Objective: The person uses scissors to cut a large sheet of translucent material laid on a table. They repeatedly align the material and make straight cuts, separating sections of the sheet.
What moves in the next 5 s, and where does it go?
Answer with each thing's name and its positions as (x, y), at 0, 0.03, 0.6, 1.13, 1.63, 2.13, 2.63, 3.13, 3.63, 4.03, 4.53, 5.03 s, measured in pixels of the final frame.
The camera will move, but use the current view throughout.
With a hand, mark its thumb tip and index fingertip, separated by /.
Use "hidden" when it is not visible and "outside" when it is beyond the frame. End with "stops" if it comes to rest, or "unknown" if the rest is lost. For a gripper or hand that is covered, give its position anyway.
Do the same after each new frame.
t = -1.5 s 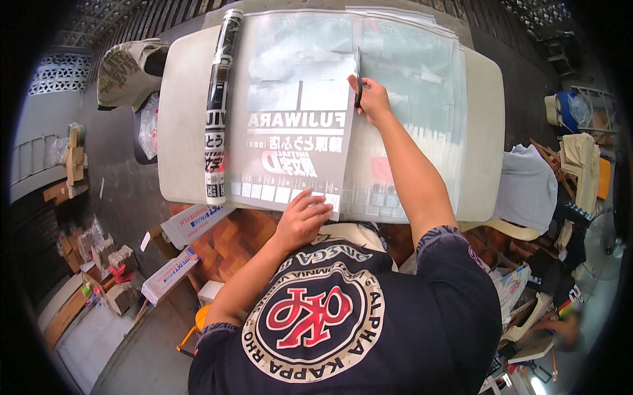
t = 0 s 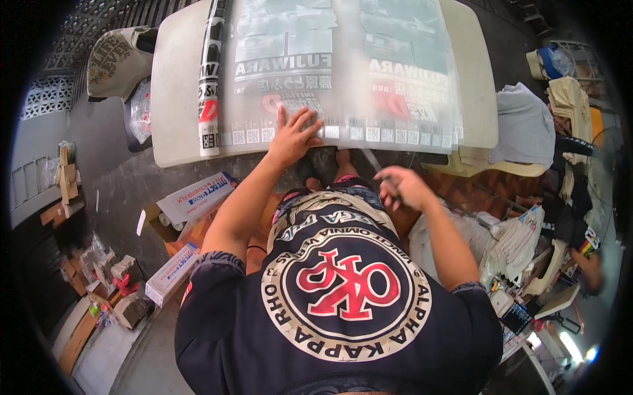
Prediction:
black-handled scissors: (382, 175) (371, 181) (345, 169) (346, 93) (344, 3) (340, 46) (477, 56) (354, 179) (338, 162) (340, 131) (350, 107) (353, 55)
roll of translucent printed film: (316, 74) (318, 74) (321, 81) (283, 69) (278, 50) (275, 58) (320, 52) (316, 73) (314, 74) (310, 74) (295, 67) (290, 53)
left hand: (317, 142)/(321, 123) (317, 140)/(321, 123) (330, 148)/(335, 130) (328, 148)/(335, 141) (324, 159)/(330, 151) (297, 145)/(294, 124) (281, 139)/(274, 107) (319, 133)/(325, 116) (320, 137)/(330, 124) (321, 135)/(330, 127) (318, 135)/(329, 127) (317, 140)/(327, 131)
right hand: (381, 184)/(377, 179) (373, 190)/(370, 185) (338, 180)/(338, 173) (337, 92)/(337, 101) outside/(340, 8) (330, 47)/(340, 45) (470, 67)/(481, 63) (351, 190)/(350, 185) (327, 167)/(330, 167) (336, 129)/(327, 140) (345, 104)/(340, 112) (346, 52)/(343, 64)

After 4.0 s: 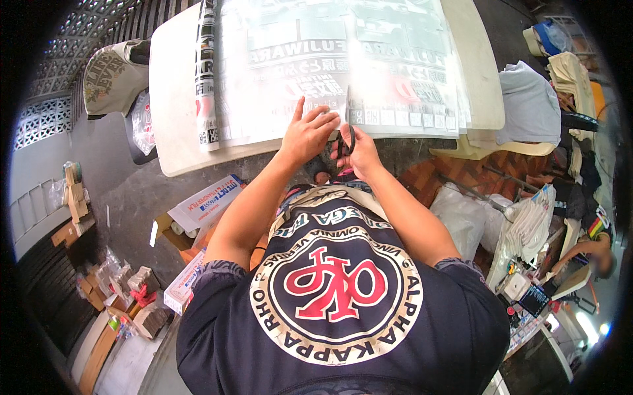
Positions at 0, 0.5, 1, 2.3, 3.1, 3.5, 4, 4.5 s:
black-handled scissors: (348, 124) (356, 99) (353, 46) outside (491, 39) (388, 170) (376, 156) (376, 159)
roll of translucent printed film: (312, 69) (295, 64) (289, 50) (275, 42) (334, 36) (333, 59) (340, 63) (340, 68)
left hand: (329, 130)/(337, 120) (326, 130)/(336, 121) (326, 135)/(335, 125) (321, 144)/(330, 130) (298, 138)/(292, 100) (321, 131)/(327, 123) (319, 130)/(324, 125) (332, 135)/(339, 121)
right hand: (344, 123)/(336, 134) (351, 96)/(346, 105) (345, 44)/(343, 56) outside (476, 46)/(486, 43) (391, 173)/(385, 171) (371, 158)/(367, 156) (367, 162)/(367, 161)

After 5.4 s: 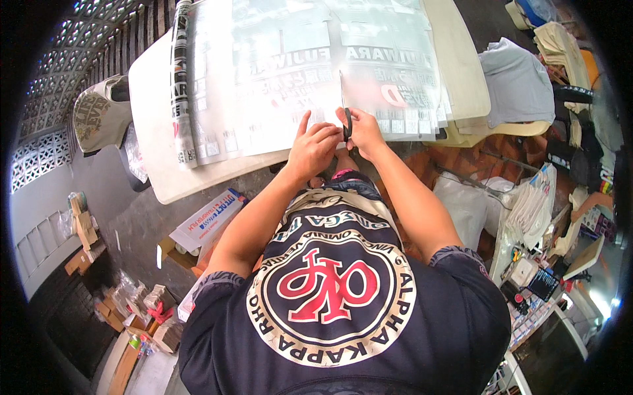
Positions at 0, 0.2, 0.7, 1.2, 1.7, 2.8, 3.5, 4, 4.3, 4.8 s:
black-handled scissors: (345, 110) (343, 85) (339, 37) (329, 3) outside (462, 36) (351, 163) (347, 129) (331, 62) outside
roll of translucent printed film: (282, 74) (275, 67) (260, 62) (258, 53) (255, 54) (300, 59) (295, 81) (285, 74) (254, 71) (239, 64)
left hand: (333, 143)/(340, 138) (332, 145)/(339, 137) (333, 149)/(340, 141) (332, 155)/(339, 146) (328, 151)/(335, 141) (286, 147)/(281, 118) (316, 148)/(318, 118) (329, 141)/(336, 134) (324, 148)/(332, 137) (321, 157)/(328, 146)
right hand: (335, 110)/(336, 119) (333, 84)/(334, 95) (331, 33)/(330, 50) outside/(322, 13) (316, 1)/(334, 1) (447, 47)/(457, 40) (342, 170)/(344, 167) (336, 132)/(337, 137) (320, 61)/(323, 74) outside

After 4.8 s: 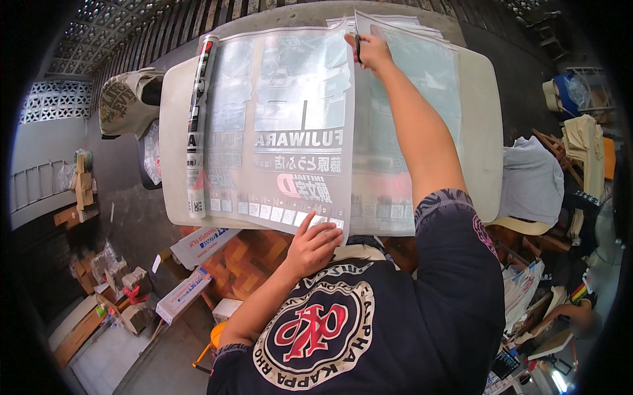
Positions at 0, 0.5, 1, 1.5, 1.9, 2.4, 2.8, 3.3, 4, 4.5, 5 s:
black-handled scissors: (357, 39) (355, 107) (383, 157) (424, 143) (455, 208) (347, 248) (348, 252) (349, 218) (363, 146) (368, 119) (361, 53)
roll of translucent printed film: (277, 128) (274, 129) (277, 135) (302, 135) (329, 151) (328, 160) (327, 163) (320, 161) (295, 146) (290, 139) (288, 128)
left hand: (331, 243)/(341, 237) (309, 220)/(308, 198) (297, 207)/(300, 188) (239, 192)/(219, 170) (308, 226)/(312, 200) (308, 217)/(315, 200) (334, 225)/(342, 215) (332, 229)/(337, 225) (328, 234)/(334, 231) (327, 237)/(332, 233) (325, 243)/(330, 239)
right hand: (346, 38)/(354, 46) (346, 118)/(356, 107) (367, 164)/(383, 161) (403, 151)/(417, 136) (441, 208)/(452, 203) (340, 259)/(341, 254) (337, 255)/(340, 252) (346, 219)/(337, 221) (352, 144)/(354, 149) (356, 115)/(359, 124) (346, 49)/(354, 61)

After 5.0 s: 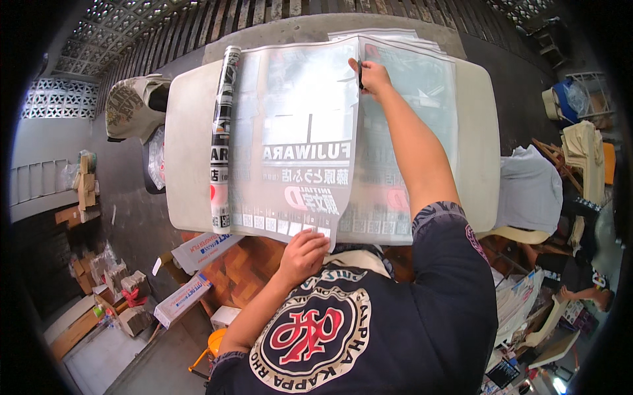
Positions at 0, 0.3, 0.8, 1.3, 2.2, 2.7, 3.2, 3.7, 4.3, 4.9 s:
black-handled scissors: (360, 65) (374, 75) (435, 124) (392, 262) (362, 256) (364, 244) (367, 210) (375, 147) (374, 107) (375, 92)
roll of translucent printed film: (289, 138) (288, 145) (320, 127) (334, 155) (337, 172) (338, 172) (320, 167) (306, 152) (298, 142) (294, 142)
left hand: (322, 250)/(327, 246) (323, 249)/(327, 244) (244, 202)/(225, 180) (320, 233)/(328, 210) (343, 237)/(350, 226) (353, 235)/(356, 234) (349, 238)/(353, 238) (348, 244)/(352, 243) (341, 247)/(346, 246) (338, 250)/(341, 247)
right hand: (346, 61)/(353, 73) (354, 83)/(374, 85) (418, 130)/(429, 118) (389, 253)/(387, 247) (353, 260)/(356, 256) (356, 246)/(356, 245) (357, 213)/(358, 215) (366, 140)/(363, 150) (364, 101)/(366, 113) (358, 98)/(376, 99)

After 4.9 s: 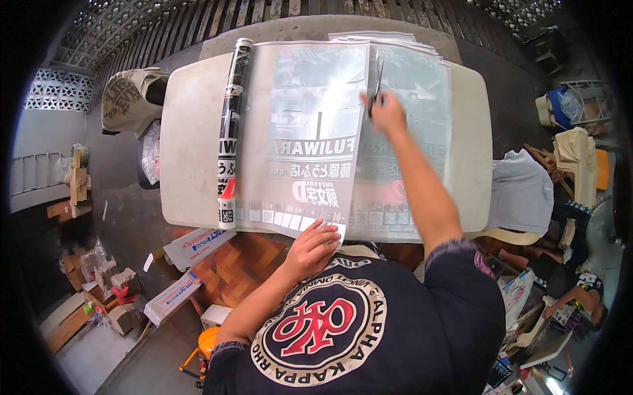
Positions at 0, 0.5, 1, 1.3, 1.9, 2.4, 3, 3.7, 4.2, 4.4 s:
black-handled scissors: (376, 93) (450, 139) (350, 255) (327, 243) (335, 211) (351, 114) (359, 109) (461, 160) (333, 246) (334, 242)
roll of translucent printed film: (295, 136) (328, 134) (317, 154) (313, 159) (291, 150) (272, 137) (274, 130) (322, 146) (325, 159) (322, 155)
left hand: (333, 246)/(337, 243) (252, 186)/(230, 161) (308, 207)/(313, 196) (311, 212)/(314, 198) (318, 224)/(322, 220) (309, 233)/(314, 230) (309, 237)/(313, 237) (296, 218)/(302, 194) (326, 214)/(329, 193) (321, 219)/(325, 197)
right hand: (359, 98)/(377, 100) (435, 143)/(449, 135) (348, 263)/(347, 257) (317, 248)/(319, 246) (325, 210)/(327, 215) (339, 108)/(344, 120) (339, 114)/(355, 116) (434, 168)/(452, 165) (325, 255)/(327, 249) (324, 249)/(326, 243)

